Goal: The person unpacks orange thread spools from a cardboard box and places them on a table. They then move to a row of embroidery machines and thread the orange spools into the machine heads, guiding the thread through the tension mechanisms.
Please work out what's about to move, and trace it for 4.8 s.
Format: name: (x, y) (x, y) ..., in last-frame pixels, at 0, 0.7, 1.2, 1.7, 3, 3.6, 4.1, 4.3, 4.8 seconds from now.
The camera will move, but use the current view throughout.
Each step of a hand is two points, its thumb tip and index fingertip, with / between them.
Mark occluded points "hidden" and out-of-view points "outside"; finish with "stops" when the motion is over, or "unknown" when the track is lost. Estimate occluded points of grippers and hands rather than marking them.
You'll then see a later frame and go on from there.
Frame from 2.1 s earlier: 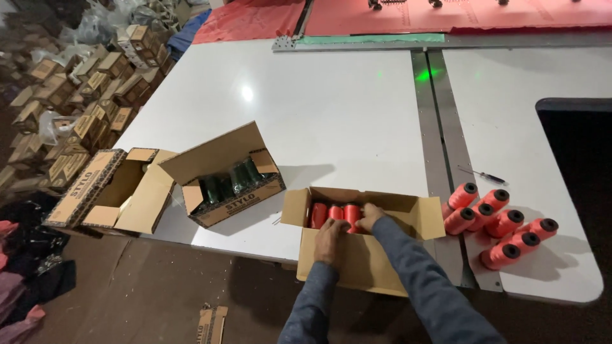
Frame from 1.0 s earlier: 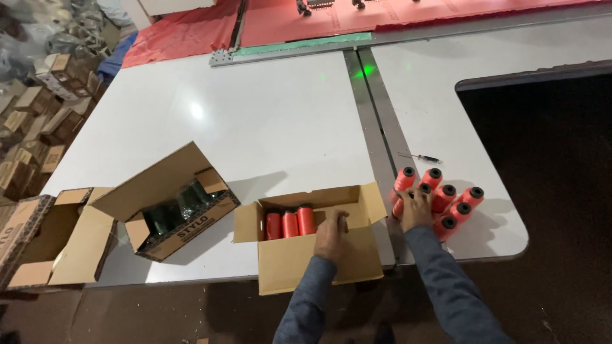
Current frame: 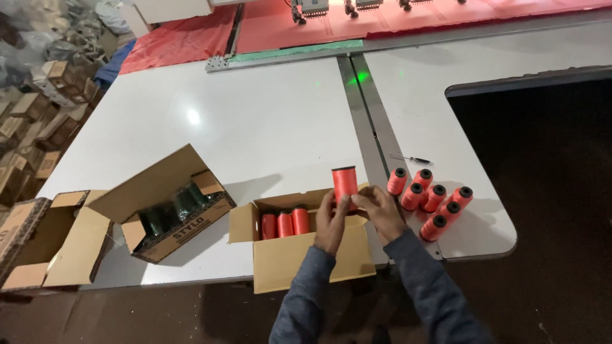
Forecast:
orange thread spool with black core: (345, 188) (323, 206) (333, 201) (342, 225) (339, 210) (338, 206) (342, 213) (343, 217) (338, 216)
left hand: (349, 196)/(345, 185) (332, 207)/(324, 191) (310, 213)/(305, 215) (337, 207)/(335, 202) (321, 202)/(321, 207) (319, 222)/(325, 206) (330, 203)/(328, 198) (329, 206)/(327, 199) (318, 200)/(324, 197)
right hand: (346, 194)/(354, 193) (345, 201)/(337, 179) (350, 197)/(353, 172) (333, 209)/(331, 193) (331, 220)/(334, 191) (345, 214)/(338, 195) (345, 187)/(335, 196) (334, 205)/(330, 204) (347, 195)/(332, 206)

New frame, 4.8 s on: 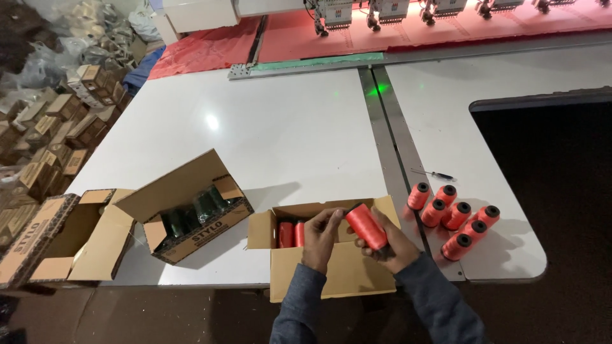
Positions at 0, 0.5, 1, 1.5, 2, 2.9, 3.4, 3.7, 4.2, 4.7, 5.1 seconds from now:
orange thread spool with black core: (367, 227) (367, 228) (363, 227) (364, 225) (361, 227) (358, 226) (361, 227) (360, 226) (363, 227) (365, 214) (365, 218)
left hand: (342, 210)/(349, 207) (344, 210)/(349, 206) (346, 209)/(345, 210) (338, 205)/(346, 205) (337, 211)/(336, 212) (330, 212)/(333, 212) (344, 205)/(342, 204) (343, 202)/(341, 206) (346, 207)/(346, 205) (348, 267)/(352, 264) (341, 253)/(346, 230)
right hand: (371, 206)/(354, 216) (369, 208)/(350, 218) (364, 207)/(350, 217) (366, 204)/(350, 216) (363, 206)/(350, 217) (361, 207)/(349, 215) (364, 207)/(357, 215) (363, 208)/(357, 215) (365, 209)/(360, 217) (357, 210)/(372, 202) (348, 218)/(369, 204)

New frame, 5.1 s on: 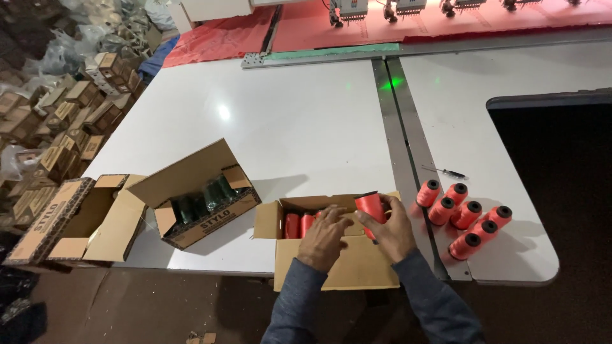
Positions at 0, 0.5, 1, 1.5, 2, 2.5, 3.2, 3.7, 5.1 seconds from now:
orange thread spool with black core: (372, 213) (379, 208) (345, 216) (355, 219) (365, 205) (368, 200) (361, 202) (364, 200) (360, 196)
left hand: (346, 247)/(352, 225) (356, 226)/(352, 205) (342, 203)/(350, 195) (359, 217)/(351, 203) (366, 213)/(365, 208) (362, 213)/(360, 212) (360, 213)/(359, 214) (359, 212)/(359, 207) (347, 209)/(345, 207)
right hand: (355, 212)/(376, 199) (363, 217)/(385, 188) (368, 216)/(369, 187) (364, 228)/(366, 194) (367, 224)/(380, 190) (371, 218)/(375, 193) (366, 223)/(376, 191) (367, 218)/(374, 190) (361, 214)/(372, 189)

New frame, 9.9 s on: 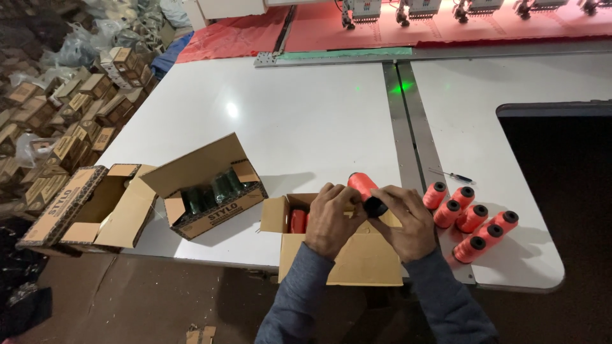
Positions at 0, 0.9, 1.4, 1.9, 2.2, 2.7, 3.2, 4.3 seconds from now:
orange thread spool with black core: (366, 193) (368, 190) (367, 191) (367, 195) (365, 195) (364, 196) (358, 197) (357, 209)
left hand: (359, 206)/(359, 204) (363, 202)/(363, 198) (364, 205)/(363, 204) (364, 206)/(362, 205) (360, 206)/(360, 204) (357, 206)/(357, 206) (351, 207)/(350, 209) (342, 240)/(348, 233)
right hand: (367, 211)/(372, 190) (366, 208)/(379, 185) (368, 211)/(375, 193) (367, 214)/(374, 195) (366, 214)/(375, 193) (364, 215)/(372, 193) (356, 214)/(373, 187) (353, 220)/(345, 204)

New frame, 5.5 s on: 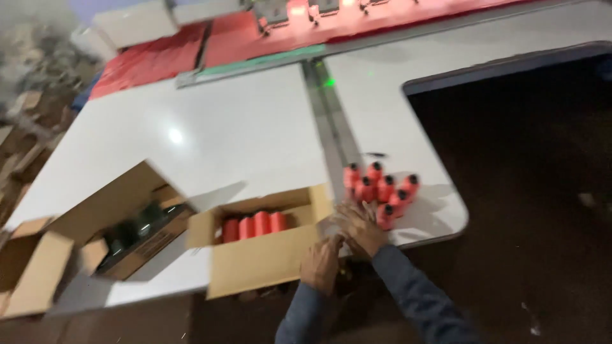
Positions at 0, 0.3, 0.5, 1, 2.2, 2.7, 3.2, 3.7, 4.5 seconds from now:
left hand: (334, 250)/(344, 239) (484, 229)/(489, 210) outside/(607, 210) outside outside outside outside outside outside
right hand: (342, 225)/(331, 212) (487, 219)/(480, 191) (605, 211)/(599, 181) outside unknown

